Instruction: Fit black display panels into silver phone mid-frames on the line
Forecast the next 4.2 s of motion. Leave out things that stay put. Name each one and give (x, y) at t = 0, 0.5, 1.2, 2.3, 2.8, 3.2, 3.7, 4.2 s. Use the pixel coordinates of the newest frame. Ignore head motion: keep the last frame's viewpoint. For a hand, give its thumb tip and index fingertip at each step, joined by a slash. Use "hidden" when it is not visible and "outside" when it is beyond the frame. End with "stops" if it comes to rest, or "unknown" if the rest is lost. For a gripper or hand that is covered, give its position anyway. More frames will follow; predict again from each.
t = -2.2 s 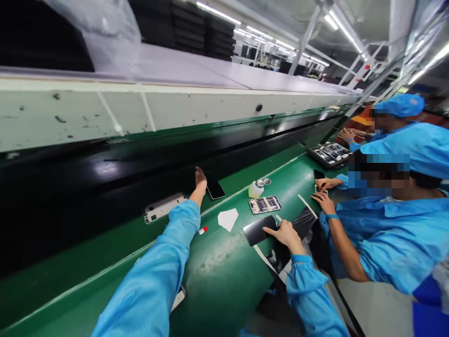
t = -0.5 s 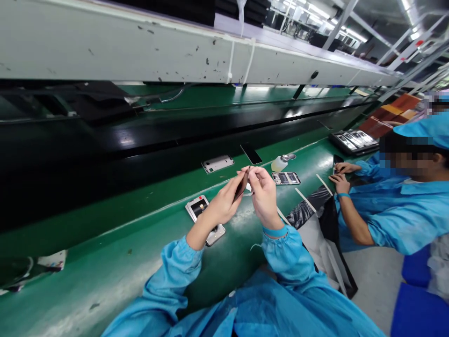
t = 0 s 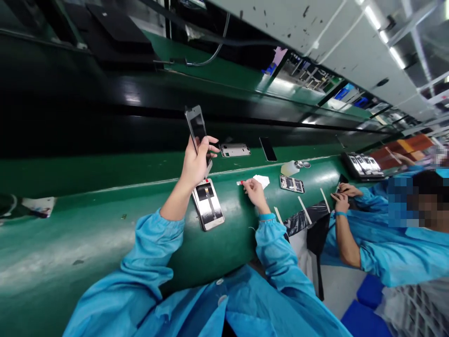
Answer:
black display panel with flex cable: (197, 129) (209, 132) (227, 161) (270, 166) (280, 146) (266, 150) (282, 146) (231, 166)
silver phone mid-frame: (235, 150) (235, 150) (235, 150) (233, 137) (166, 275) (149, 207) (138, 165) (131, 153)
left hand: (208, 134)/(212, 139) (218, 138)/(220, 139) (234, 154)/(238, 164) (236, 140)/(218, 114) (90, 235)/(176, 142) unknown
right hand: (240, 175)/(247, 183) (238, 177)/(243, 183) (232, 163)/(227, 176) (277, 169)/(263, 163) (265, 172)/(263, 151) (248, 185)/(247, 156) (259, 187)/(256, 155) (231, 208)/(229, 168)

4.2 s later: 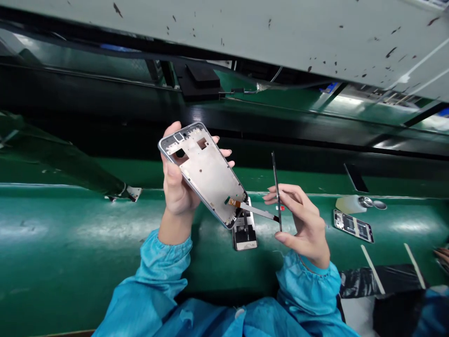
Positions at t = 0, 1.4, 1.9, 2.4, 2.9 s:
black display panel with flex cable: (277, 192) (245, 179) (244, 176) (248, 204) (270, 220)
silver phone mid-frame: (202, 173) (242, 188) (247, 185) (252, 204) (274, 220)
left hand: (175, 164)/(181, 125) (241, 198)/(240, 157) (246, 195)/(243, 157) (227, 165)/(254, 168) (263, 182)/(279, 191)
right hand: (271, 236)/(275, 193) (239, 227)/(246, 179) (238, 226)/(242, 182) (270, 198)/(268, 160) (299, 191)/(276, 211)

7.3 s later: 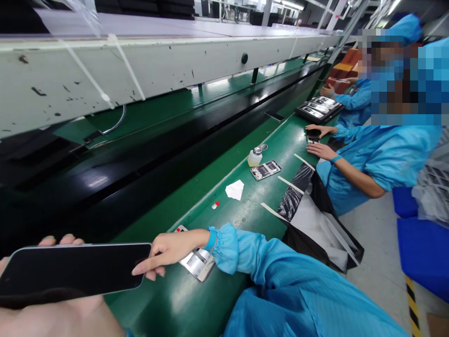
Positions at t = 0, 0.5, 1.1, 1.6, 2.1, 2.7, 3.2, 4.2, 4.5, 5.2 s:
black display panel with flex cable: (76, 273) (83, 266) (106, 248) (184, 188) (195, 178) (211, 175) stops
silver phone mid-frame: (76, 273) (85, 266) (157, 217) (197, 179) (202, 176) hidden hidden hidden hidden hidden
black display panel with flex cable: (196, 258) (196, 258) (196, 258) (196, 258) (196, 258) (196, 258) (192, 253) (175, 231) (194, 227) (128, 224)
silver phone mid-frame: hidden hidden (59, 282) (59, 282) (80, 264) (100, 246) (88, 255) (173, 289) (186, 271) (118, 295)
small film with red pull tab: hidden hidden (178, 234) (178, 234) (178, 234) (178, 234) (178, 234) (184, 201) (204, 203) (219, 206)
right hand: (128, 275)/(158, 283) (129, 282)/(157, 284) (167, 204)/(180, 213) (199, 181)/(207, 184) (204, 180)/(208, 177) (194, 188)/(204, 175) (186, 259)/(195, 238) (191, 211)/(189, 197) (209, 201)/(213, 204) (217, 204)/(223, 205)

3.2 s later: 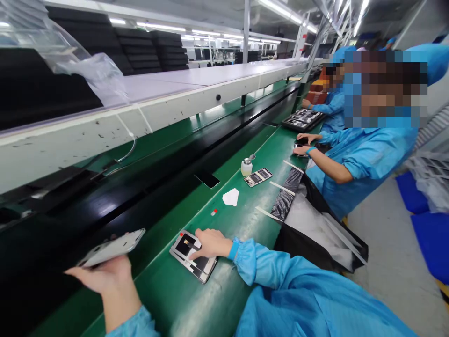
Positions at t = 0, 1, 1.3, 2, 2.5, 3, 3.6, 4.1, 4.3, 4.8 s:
black display panel with flex cable: (194, 256) (175, 222) (189, 221) (141, 220) (155, 223) (193, 232) (187, 237) (170, 252) (164, 254) (163, 254)
silver phone mid-frame: (112, 248) (171, 246) (181, 242) (137, 256) (131, 284) outside (46, 326) outside outside outside
small film with red pull tab: (182, 234) (184, 199) (201, 202) (219, 213) hidden hidden hidden hidden hidden hidden
left hand: (61, 261)/(94, 234) (185, 244)/(188, 211) (200, 241)/(199, 211) (144, 236)/(159, 212) (126, 242)/(172, 212) (90, 276)/(152, 226) (65, 278)/(101, 235) (56, 288)/(89, 241) (69, 286)/(99, 240) (85, 291)/(100, 250)
right hand: (190, 263)/(197, 243) (186, 207)/(186, 200) (201, 201)/(207, 205) (217, 212)/(222, 213) (207, 205)/(208, 212) (203, 221)/(191, 245) (207, 261)/(189, 237) (201, 269)/(178, 241) (194, 274)/(172, 244) (190, 280)/(172, 241)

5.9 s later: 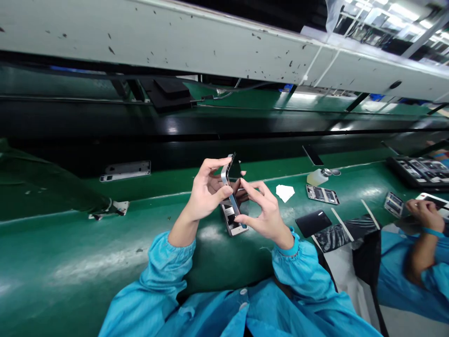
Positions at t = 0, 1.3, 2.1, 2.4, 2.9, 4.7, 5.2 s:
black display panel with flex cable: (235, 180) (251, 215) (259, 213) (250, 209) (221, 184) (263, 159) (264, 160)
silver phone mid-frame: (229, 188) (249, 216) (257, 213) (248, 210) (220, 184) (262, 159) hidden
black display panel with flex cable: (313, 223) (313, 223) (313, 223) (313, 223) (313, 223) (308, 216) (298, 195)
left hand: (230, 193)/(230, 164) (228, 180)/(257, 187) (259, 187)/(265, 190) (247, 170)/(251, 179) (192, 148)/(209, 152) (278, 142)/(274, 138) (296, 207)/(285, 181)
right hand: (234, 220)/(238, 179) (275, 185)/(241, 182) (267, 181)/(261, 203) (267, 181)/(254, 200) (240, 207)/(244, 229) (311, 209)/(319, 210) (292, 186)/(296, 178)

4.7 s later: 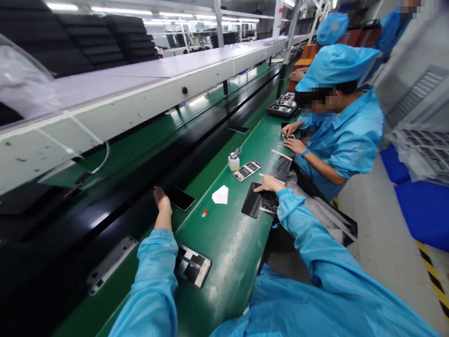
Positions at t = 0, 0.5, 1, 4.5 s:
black display panel with flex cable: (253, 199) (212, 213) (180, 241) (205, 227)
left hand: (178, 175)/(175, 172) (224, 218)/(208, 200) (198, 226)/(194, 214) unknown
right hand: (252, 192)/(258, 186) (209, 204)/(210, 193) (181, 232)/(180, 220) (218, 212)/(206, 236)

